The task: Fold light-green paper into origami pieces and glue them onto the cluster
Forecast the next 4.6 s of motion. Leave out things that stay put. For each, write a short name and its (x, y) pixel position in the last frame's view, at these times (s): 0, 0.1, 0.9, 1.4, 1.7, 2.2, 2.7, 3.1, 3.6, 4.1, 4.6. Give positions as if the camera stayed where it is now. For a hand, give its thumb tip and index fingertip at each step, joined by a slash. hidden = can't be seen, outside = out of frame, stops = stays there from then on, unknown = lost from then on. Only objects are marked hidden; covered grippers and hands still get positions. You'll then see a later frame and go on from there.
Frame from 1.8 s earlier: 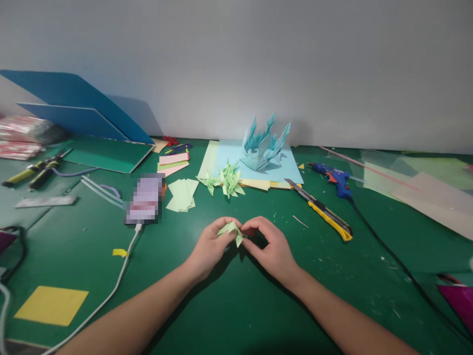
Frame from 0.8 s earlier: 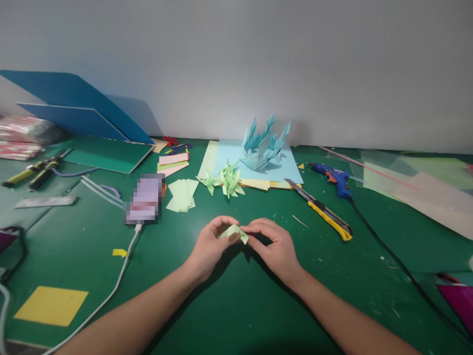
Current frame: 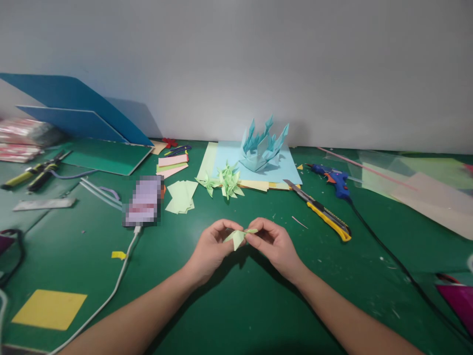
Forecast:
left hand: (249, 237)/(241, 232) (249, 237)/(241, 232) (250, 238)/(240, 233) (251, 237)/(241, 232) (247, 234)/(233, 228) (245, 238)/(237, 234) (246, 239)/(239, 232) (246, 232)/(234, 218) (244, 233)/(230, 216) (247, 237)/(232, 221) (245, 232)/(227, 222)
right hand: (246, 235)/(251, 239) (247, 232)/(252, 240) (247, 231)/(251, 240) (246, 230)/(252, 240) (242, 232)/(243, 237) (245, 236)/(243, 230) (243, 235)/(241, 234) (247, 233)/(248, 238) (242, 234)/(248, 234) (243, 237)/(255, 237) (238, 238)/(250, 237)

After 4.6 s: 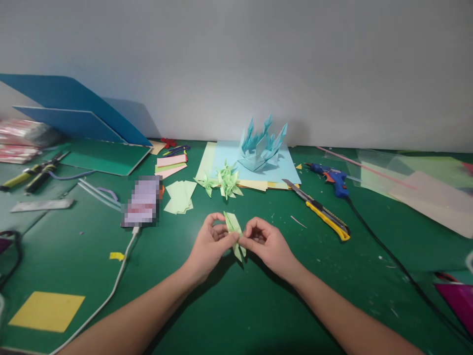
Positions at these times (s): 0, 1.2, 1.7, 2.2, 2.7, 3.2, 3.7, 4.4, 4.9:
left hand: (243, 232)/(225, 222) (245, 234)/(235, 227) (244, 240)/(236, 225) (240, 233)/(232, 225) (243, 234)/(233, 225) (246, 238)/(239, 223) (243, 235)/(232, 221) (240, 227)/(236, 225) (237, 235)/(236, 228)
right hand: (236, 238)/(248, 237) (244, 233)/(247, 233) (245, 231)/(245, 236) (244, 232)/(243, 237) (244, 233)/(242, 237) (249, 231)/(248, 234) (238, 240)/(241, 233) (249, 231)/(247, 233) (246, 233)/(244, 237)

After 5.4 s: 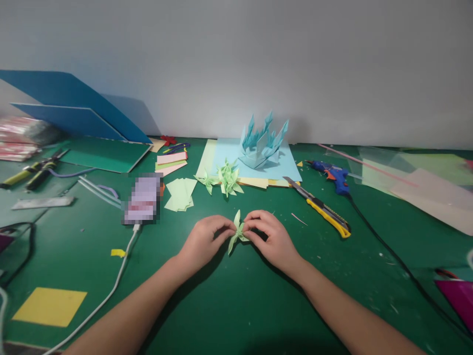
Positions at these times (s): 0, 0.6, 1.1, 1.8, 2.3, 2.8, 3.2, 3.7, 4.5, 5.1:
light-green origami butterfly: (237, 233) (239, 232) (238, 234) (237, 240) (239, 240) (237, 239) (244, 233) (250, 225) (252, 223) (251, 218)
left hand: (232, 229)/(236, 235) (234, 232)/(237, 228) (231, 234)/(234, 239) (231, 233)/(236, 236) (235, 243)/(239, 239) (233, 233)/(237, 237) (235, 231)/(246, 229) (249, 220)/(247, 223) (256, 222)/(250, 221) (254, 219)/(250, 216)
right hand: (245, 229)/(243, 235) (247, 228)/(245, 233) (244, 231)/(243, 238) (244, 232)/(243, 238) (243, 232)/(242, 239) (242, 230)/(240, 235) (249, 226)/(243, 231) (256, 216)/(251, 222) (289, 189)/(283, 186) (330, 177)/(329, 177)

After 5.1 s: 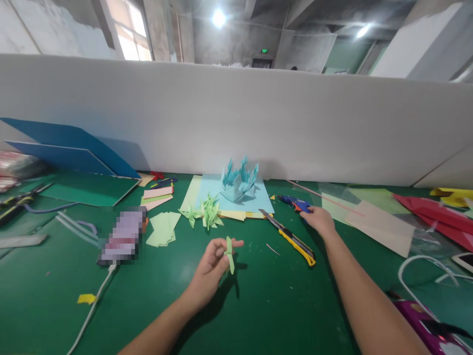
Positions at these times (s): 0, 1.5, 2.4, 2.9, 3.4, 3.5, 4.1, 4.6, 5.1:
light-green origami butterfly: (230, 253) (227, 244) (229, 246) (228, 247) (241, 271) (244, 269) (246, 272) (246, 270) (246, 275)
blue hot glue gun: (299, 205) (267, 249) (271, 250) (274, 246) (256, 243) stops
left hand: (233, 254)/(230, 251) (230, 251)/(217, 247) (232, 254)/(224, 248) (230, 252)/(223, 247) (238, 273)/(235, 265) (243, 274)/(240, 266) (247, 276)/(246, 268) (248, 275)/(245, 272) (250, 279)/(248, 275)
right hand: (301, 211)/(301, 211) (266, 260)/(269, 278) (268, 261)/(276, 278) (272, 257)/(270, 263) (261, 247)/(264, 252) (262, 248)/(264, 251) (254, 290)/(247, 258) (257, 270)/(252, 270) (255, 272)/(253, 276)

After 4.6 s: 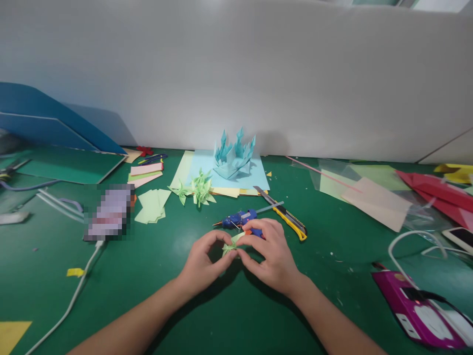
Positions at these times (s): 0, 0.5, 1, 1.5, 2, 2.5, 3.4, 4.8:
light-green origami butterfly: (232, 246) (232, 250) (233, 252) (231, 247) (232, 252) (233, 245) (244, 235) (241, 235)
left hand: (234, 250)/(231, 247) (235, 253)/(234, 250) (233, 254)/(235, 252) (232, 252)/(230, 249) (232, 254)/(233, 252) (229, 251)/(229, 233) (239, 243)/(239, 265) (243, 248)/(234, 249)
right hand: (242, 246)/(238, 245) (241, 247)/(239, 251) (241, 248)/(240, 252) (240, 250)/(236, 247) (240, 251)/(239, 251) (242, 241)/(241, 246) (240, 243)/(237, 246) (233, 243)/(233, 245)

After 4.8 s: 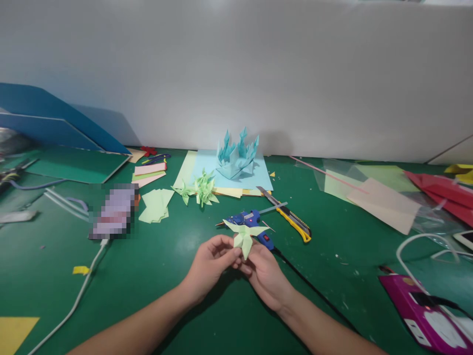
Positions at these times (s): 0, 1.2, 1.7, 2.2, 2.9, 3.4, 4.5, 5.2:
light-green origami butterfly: (245, 236) (244, 238) (239, 232) (237, 235) (238, 235) (238, 236) (256, 196) (254, 194)
left hand: (246, 249)/(237, 250) (239, 241)/(234, 248) (239, 241)/(232, 246) (237, 240)/(234, 249) (237, 241)/(233, 249) (238, 244)/(234, 254) (199, 213)/(203, 216) (200, 214)/(198, 212)
right hand: (236, 243)/(236, 246) (239, 241)/(236, 245) (246, 237)/(242, 244) (238, 243)/(241, 247) (237, 245)/(237, 251) (238, 246)/(238, 254) (271, 197)/(258, 195) (211, 187)/(203, 184)

